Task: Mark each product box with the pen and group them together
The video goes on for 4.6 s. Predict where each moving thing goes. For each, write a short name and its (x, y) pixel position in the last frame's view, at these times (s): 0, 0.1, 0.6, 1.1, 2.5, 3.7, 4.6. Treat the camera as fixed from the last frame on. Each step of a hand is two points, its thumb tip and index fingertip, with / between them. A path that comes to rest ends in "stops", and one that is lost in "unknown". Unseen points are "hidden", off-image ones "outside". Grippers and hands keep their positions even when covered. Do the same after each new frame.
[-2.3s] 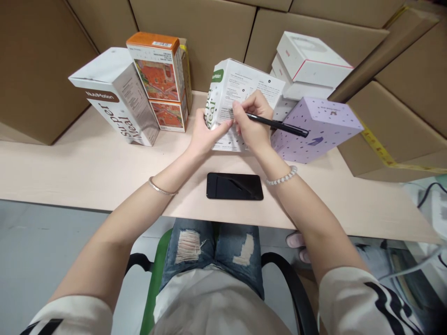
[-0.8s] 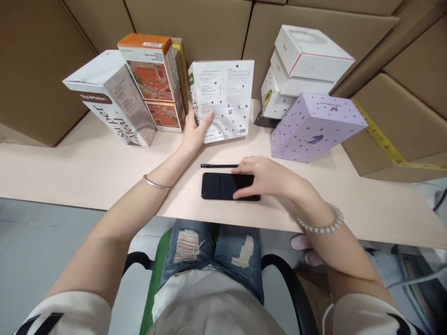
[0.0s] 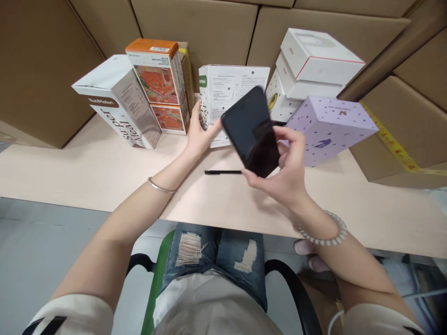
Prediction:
black smartphone: (251, 132) (271, 120) (276, 119) (270, 123) (231, 189) (235, 189) (235, 189)
white Super Meal box with green label: (230, 100) (234, 105) (238, 107) (233, 107) (249, 98) (264, 81) (264, 81)
small orange illustrated box: (156, 73) (156, 73) (156, 73) (156, 73) (156, 73) (156, 73) (228, 88)
left hand: (223, 121)/(208, 97) (226, 124)/(211, 98) (233, 132)/(214, 97) (232, 130)/(213, 99) (244, 131)/(242, 83) (225, 102)/(228, 76) (236, 126)/(236, 106)
right hand: (246, 170)/(268, 133) (253, 161)/(284, 124) (251, 159)/(296, 111) (249, 159)/(289, 111) (248, 203)/(225, 177) (233, 197)/(228, 177) (236, 165)/(247, 126)

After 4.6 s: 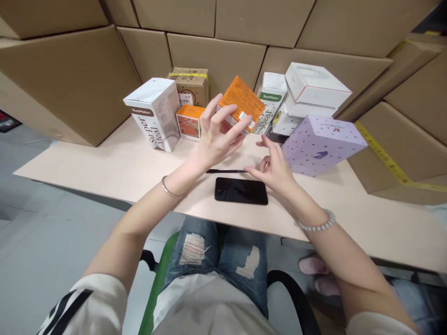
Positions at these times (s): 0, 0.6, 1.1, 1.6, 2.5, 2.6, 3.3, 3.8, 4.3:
black pen: (227, 171) (227, 171) (227, 171) (227, 171) (227, 171) (227, 171) (227, 171) (229, 171) (297, 167)
small orange illustrated box: (241, 105) (256, 150) (245, 140) (256, 146) (254, 144) (255, 141) (248, 149) (238, 137) (243, 150)
left hand: (245, 135)/(247, 119) (250, 142)/(245, 115) (229, 128)/(249, 135) (240, 134)/(250, 152) (244, 135)/(248, 136) (244, 148)/(249, 126) (253, 156)/(245, 130) (241, 140)/(227, 122) (246, 154)/(234, 134)
right hand: (244, 168)/(255, 136) (255, 162)/(253, 142) unknown

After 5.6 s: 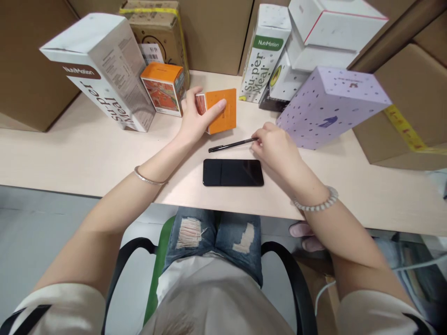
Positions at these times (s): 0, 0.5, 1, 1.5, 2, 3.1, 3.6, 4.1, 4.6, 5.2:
black smartphone: (233, 172) (232, 173) (242, 129) (266, 99) (266, 99) (228, 154) (223, 175) (222, 175) (228, 170) (232, 171)
small orange illustrated box: hidden (216, 108) (214, 96) (218, 109) (218, 109) (213, 101) (220, 91) (246, 90) (265, 88) (254, 83)
small orange illustrated box: (163, 88) (163, 88) (163, 88) (163, 88) (163, 88) (163, 88) (163, 88) (163, 88) (163, 88) (170, 79)
right hand: (260, 142)/(251, 142) (240, 190)/(234, 164) (243, 160)/(249, 116) (253, 139)/(283, 92) (252, 137)/(277, 87) (237, 174)/(227, 143) (234, 188)/(218, 166) (234, 188)/(218, 165) (240, 183)/(224, 159) (231, 164)/(228, 156)

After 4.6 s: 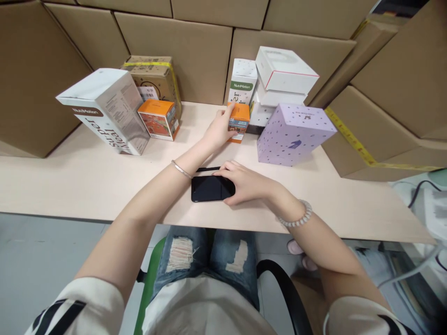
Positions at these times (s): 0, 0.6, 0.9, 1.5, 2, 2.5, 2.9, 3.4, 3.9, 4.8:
black pen: (211, 168) (211, 168) (211, 169) (230, 176) (249, 167) (237, 169) (256, 161) (268, 148) (265, 146) (273, 174)
small orange illustrated box: (239, 122) (224, 123) stops
small orange illustrated box: (159, 119) (164, 113) (175, 113) (189, 130) (204, 143) (214, 148) (221, 140) (226, 145) (226, 150) (222, 154)
left hand: (233, 135)/(236, 104) (182, 124)/(171, 107) (189, 130)/(186, 117) (172, 100)/(190, 117) (192, 117)/(202, 127) (198, 122)/(206, 125) (210, 131)/(211, 122) (208, 123)/(205, 143) (212, 147)/(214, 125) (222, 176)/(225, 131)
right hand: (227, 200)/(212, 178) (218, 182)/(215, 175) (225, 172)/(220, 164) (235, 168)/(234, 167) (227, 148)/(235, 156) (218, 167)/(237, 157) (234, 154)/(242, 152) (245, 133)/(223, 143) (244, 134)/(223, 145) (231, 153)/(242, 156)

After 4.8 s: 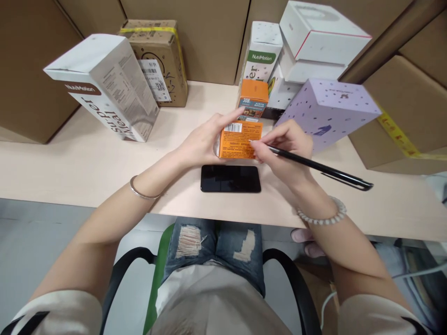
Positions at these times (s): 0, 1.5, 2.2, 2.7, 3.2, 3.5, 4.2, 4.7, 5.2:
black pen: (316, 166) (224, 157) (214, 156) stops
black smartphone: (230, 179) (230, 179) (229, 179) (228, 154) (255, 117) (254, 119) (227, 154) (223, 175) (223, 175)
small orange illustrated box: (240, 140) (221, 119) (217, 116) (218, 115) (218, 119) (218, 119) (212, 108) (246, 63) (268, 62)
left hand: (236, 166)/(243, 112) (221, 147)/(221, 101) (219, 139)/(214, 99) (219, 134)/(215, 99) (222, 139)/(218, 99) (222, 140)/(218, 99) (214, 137)/(206, 89) (251, 94)/(240, 29) (271, 93)/(266, 32)
right hand: (252, 140)/(263, 143) (248, 153)/(241, 153) (235, 195)/(225, 170) (232, 177)/(231, 139) (241, 154)/(268, 108) (240, 155)/(266, 109) (230, 175)/(227, 138) (231, 188)/(222, 165) (232, 190)/(221, 165)

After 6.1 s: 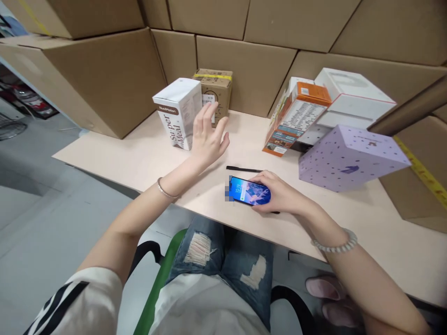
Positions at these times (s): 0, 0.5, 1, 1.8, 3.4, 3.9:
white Super Meal box with brown label: (178, 112) (182, 112) (242, 141) (297, 155) hidden (254, 144)
left hand: (228, 135)/(230, 116) (198, 116)/(163, 87) (227, 132)/(214, 98) unknown
right hand: (254, 205)/(247, 184) (254, 190)/(251, 178) (261, 177)/(263, 153) (272, 172)/(291, 145) (264, 173)/(272, 144) (272, 179)/(269, 164)

